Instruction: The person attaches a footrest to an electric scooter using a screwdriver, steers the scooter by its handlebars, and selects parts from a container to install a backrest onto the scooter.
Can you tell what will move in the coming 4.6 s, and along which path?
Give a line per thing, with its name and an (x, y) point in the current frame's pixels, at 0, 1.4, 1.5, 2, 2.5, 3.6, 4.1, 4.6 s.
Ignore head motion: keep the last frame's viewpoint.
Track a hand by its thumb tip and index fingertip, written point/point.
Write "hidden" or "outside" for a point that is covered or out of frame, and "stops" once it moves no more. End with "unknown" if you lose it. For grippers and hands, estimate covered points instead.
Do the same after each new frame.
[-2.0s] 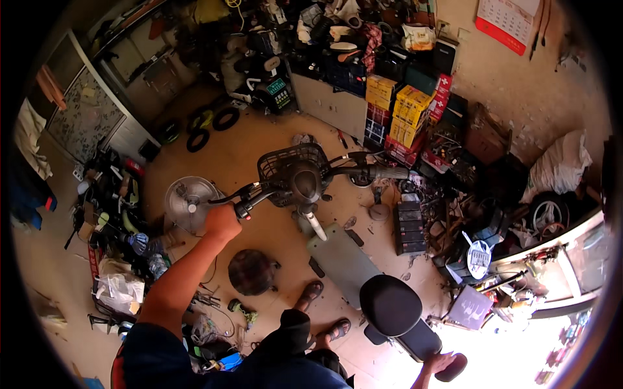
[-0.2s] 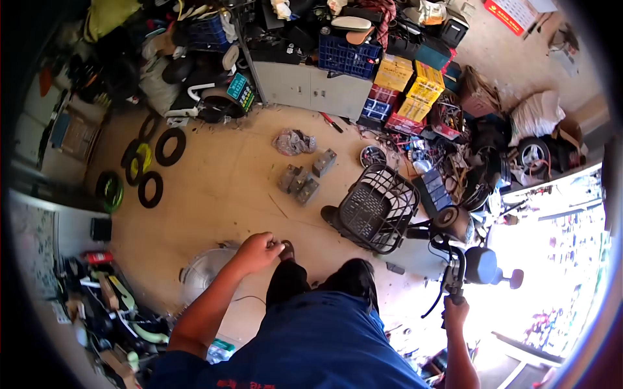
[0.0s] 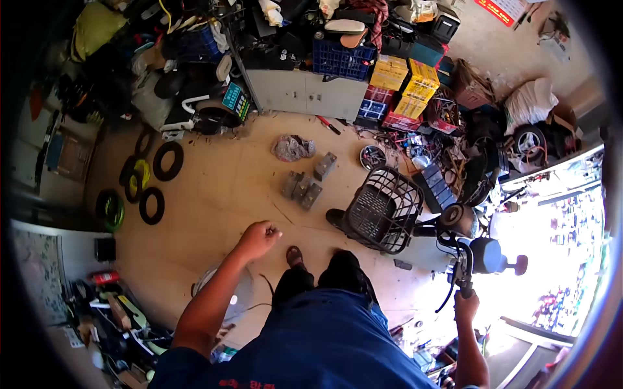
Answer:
green electric scooter with basket: (428, 238) (431, 230) (430, 229) (427, 228) (424, 229) (419, 235) (419, 222) (406, 212)
left hand: (280, 236)/(274, 236) (191, 219)/(187, 219) (186, 221)/(182, 221) (227, 164)/(224, 165) (203, 217)/(202, 218) (228, 163)/(226, 162) (196, 199)/(194, 199) (234, 214)/(233, 213)
right hand: (459, 293)/(461, 297) (451, 309)/(452, 314) (451, 309)/(452, 313) (447, 308)/(450, 313) (447, 305)/(450, 309) (439, 315)/(441, 316) (448, 298)/(452, 303) (407, 284)/(415, 287)

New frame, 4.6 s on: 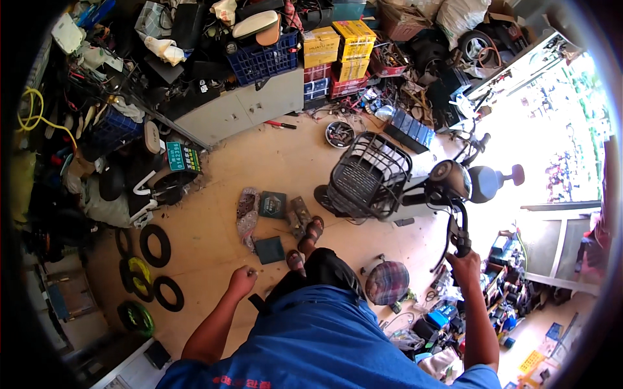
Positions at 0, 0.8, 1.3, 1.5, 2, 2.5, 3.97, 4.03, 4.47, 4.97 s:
green electric scooter with basket: (417, 193) (416, 199) (408, 182) (392, 176) (383, 161) (364, 158) (346, 153) (345, 151) (342, 159) (373, 150)
left hand: (257, 275)/(255, 273) (362, 226)/(365, 242) (310, 222)/(316, 229) (307, 222)/(291, 222) (274, 225)/(263, 216) (250, 235)/(236, 230) (233, 243)/(221, 235) (231, 243)/(220, 236) (228, 238)/(224, 236) (229, 227)/(217, 230)
right hand: (450, 257)/(456, 255) (350, 218)/(360, 215) (317, 215)/(315, 209) (370, 211)/(366, 215) (477, 197)/(493, 197) (467, 191)/(475, 191) (451, 176)/(446, 175) (450, 171)/(444, 174) (443, 178)/(434, 181) (459, 185)/(458, 184)

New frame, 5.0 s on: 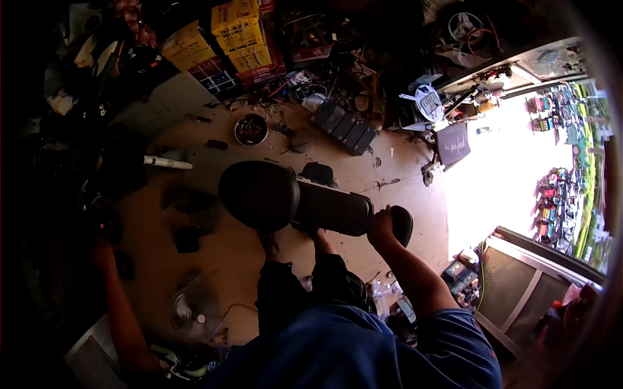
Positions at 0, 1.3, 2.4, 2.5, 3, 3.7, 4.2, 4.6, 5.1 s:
green electric scooter with basket: (219, 177) (226, 173) (248, 175) (242, 190) (253, 183) (258, 176) (258, 171) (252, 174) (255, 169)
thin metal T-handle wrenches: hidden hidden hidden hidden (285, 122) (292, 136) (289, 115) (299, 35) hidden
left hand: (104, 243)/(102, 243) (112, 222)/(112, 220) (254, 188)/(250, 191) (252, 188)/(248, 191) (255, 194)/(252, 196) (262, 221)/(256, 224) (260, 222)/(256, 226) stops
right hand: (369, 221)/(371, 218) (379, 227)/(382, 224) (379, 163)/(377, 160) (368, 158)/(368, 155) (327, 138)/(328, 137) (294, 136)/(299, 130) (292, 120)/(290, 121) (313, 35)/(311, 30) (284, 129)/(283, 128)

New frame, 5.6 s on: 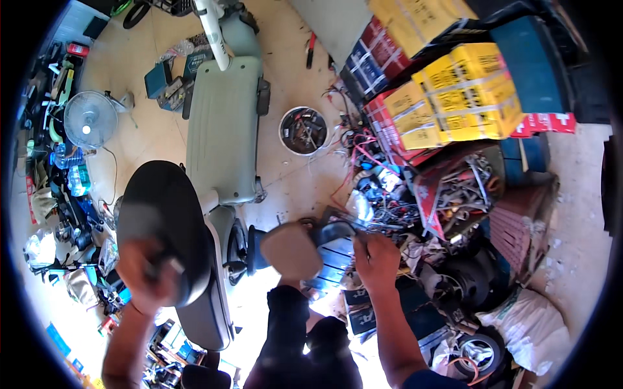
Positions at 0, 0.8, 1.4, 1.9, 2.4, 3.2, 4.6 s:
green electric scooter with basket: (222, 156) (222, 156) (222, 156) (222, 156) (222, 156) (222, 156) (223, 128)
brown padded backrest with metal bracket: (299, 247) (347, 278) (352, 265) (332, 291) (302, 314) (405, 241) (537, 116)
round metal bowl of parts: (304, 130) (304, 130) (316, 129) (395, 193) (541, 156) (513, 84) (520, 93)
left hand: (187, 273)/(173, 256) (326, 249)/(323, 256) (324, 248)/(320, 253) (319, 273)/(321, 273) (285, 303)/(293, 294) (417, 178)/(413, 188) (190, 378)/(189, 368)
right hand: (358, 239)/(362, 237) (331, 150)/(333, 150) (324, 155)/(324, 150) (389, 232)/(389, 220) (503, 191)/(498, 185) (509, 117)/(507, 108) (358, 345)/(360, 340)

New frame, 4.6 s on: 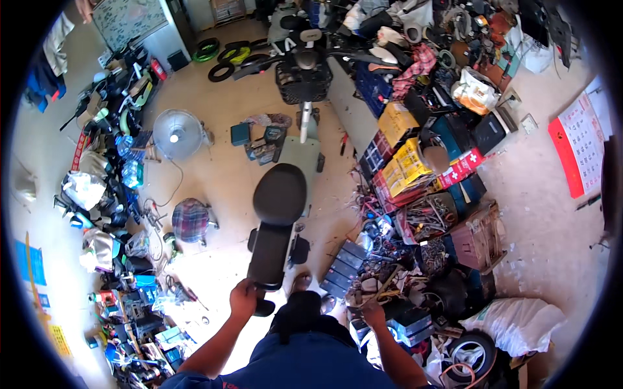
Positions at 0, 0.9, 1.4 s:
green electric scooter with basket: (295, 173) (282, 173) (283, 170)
left hand: (246, 291)/(248, 284) (193, 144)/(189, 133) (237, 77)/(234, 72)
right hand: (357, 308)/(358, 307) (244, 296)/(249, 295) (252, 292)/(258, 293)

